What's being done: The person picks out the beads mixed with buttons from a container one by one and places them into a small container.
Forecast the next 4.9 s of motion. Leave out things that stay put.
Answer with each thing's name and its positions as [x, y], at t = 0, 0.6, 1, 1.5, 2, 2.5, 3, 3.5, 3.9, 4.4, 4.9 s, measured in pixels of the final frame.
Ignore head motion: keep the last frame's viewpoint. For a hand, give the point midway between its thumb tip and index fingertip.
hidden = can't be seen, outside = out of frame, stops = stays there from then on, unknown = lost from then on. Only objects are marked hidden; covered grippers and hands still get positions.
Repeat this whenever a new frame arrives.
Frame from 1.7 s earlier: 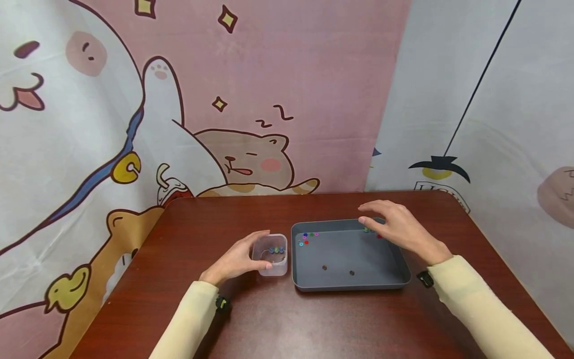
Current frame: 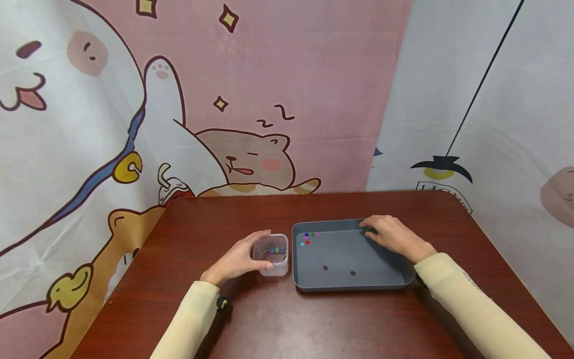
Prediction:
light green glass bead: [367, 229] [368, 230] [366, 231] [363, 234] [361, 236] [360, 235] [359, 226] [357, 220] [348, 220] [328, 221] [306, 225]
right hand: [370, 230] [371, 231] [369, 233] [368, 236] [367, 239] [367, 238] [367, 230] [365, 224] [355, 224] [335, 224] [311, 228]

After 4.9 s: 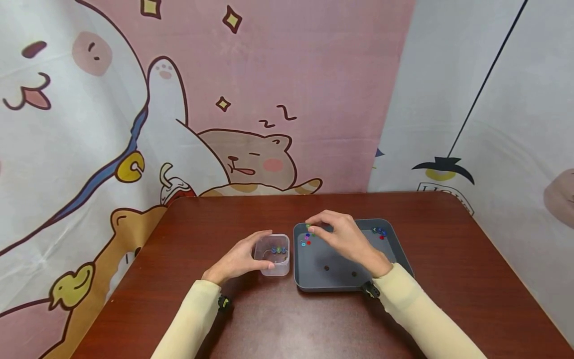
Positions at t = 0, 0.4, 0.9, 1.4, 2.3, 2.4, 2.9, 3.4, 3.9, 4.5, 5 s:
light green glass bead: [308, 225] [293, 229] [283, 236] [279, 242] [269, 249] stops
right hand: [313, 228] [298, 232] [288, 240] [285, 245] [309, 242] [317, 239] [364, 227] [381, 228] [378, 231] [377, 232] [374, 234]

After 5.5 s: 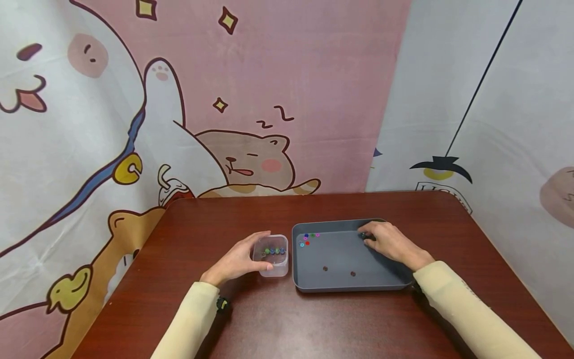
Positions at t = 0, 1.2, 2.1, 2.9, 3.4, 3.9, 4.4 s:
dark green glass bead: [363, 236] [362, 237] [354, 228] [312, 235] [286, 241] [281, 244] hidden
right hand: [368, 237] [370, 239] [362, 231] [318, 239] [293, 243] [287, 246] [314, 242]

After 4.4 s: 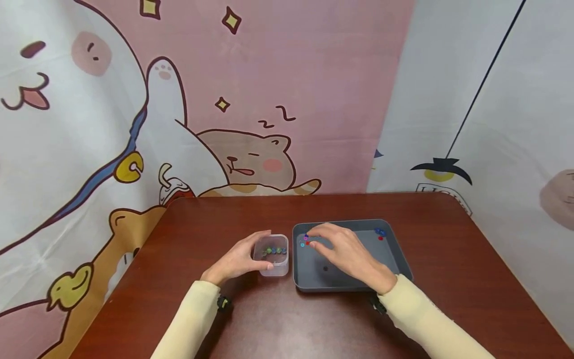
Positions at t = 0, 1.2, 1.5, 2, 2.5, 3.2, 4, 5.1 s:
blue glass bead: [382, 233] [382, 233] [382, 233] [382, 233] [380, 233] [378, 231] [378, 223] [342, 219]
right hand: [315, 241] [397, 227] [390, 228] [387, 231] [384, 232] [383, 233] [386, 227] [349, 222]

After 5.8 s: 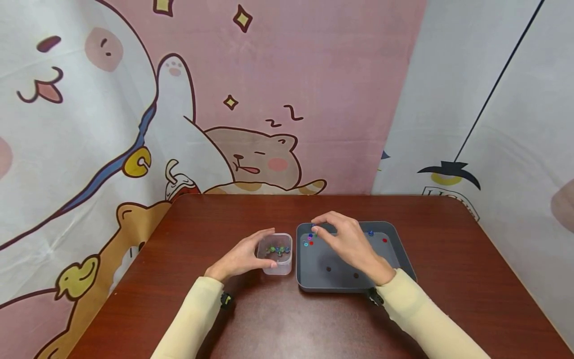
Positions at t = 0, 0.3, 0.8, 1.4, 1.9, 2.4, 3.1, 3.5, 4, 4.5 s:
blue glass bead: [312, 224] [298, 229] [287, 238] hidden hidden hidden hidden hidden hidden hidden
right hand: [318, 228] [305, 233] [292, 243] [292, 246] [314, 246] [352, 234] [375, 232] stops

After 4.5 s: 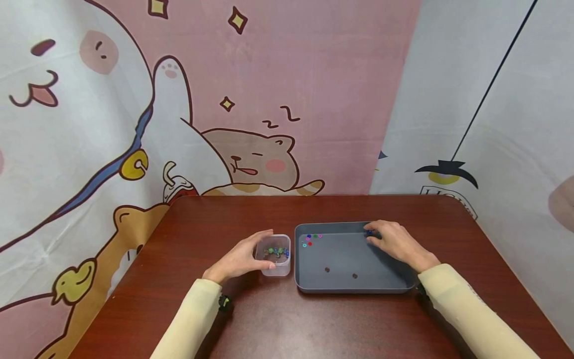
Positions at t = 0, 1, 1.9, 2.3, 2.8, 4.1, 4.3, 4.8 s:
blue glass bead: [369, 233] [367, 236] [364, 240] [365, 241] [366, 237] [355, 229] [350, 230] [334, 231]
right hand: [373, 235] [372, 237] [371, 242] [372, 244] [373, 238] [362, 232] [357, 234] [340, 236]

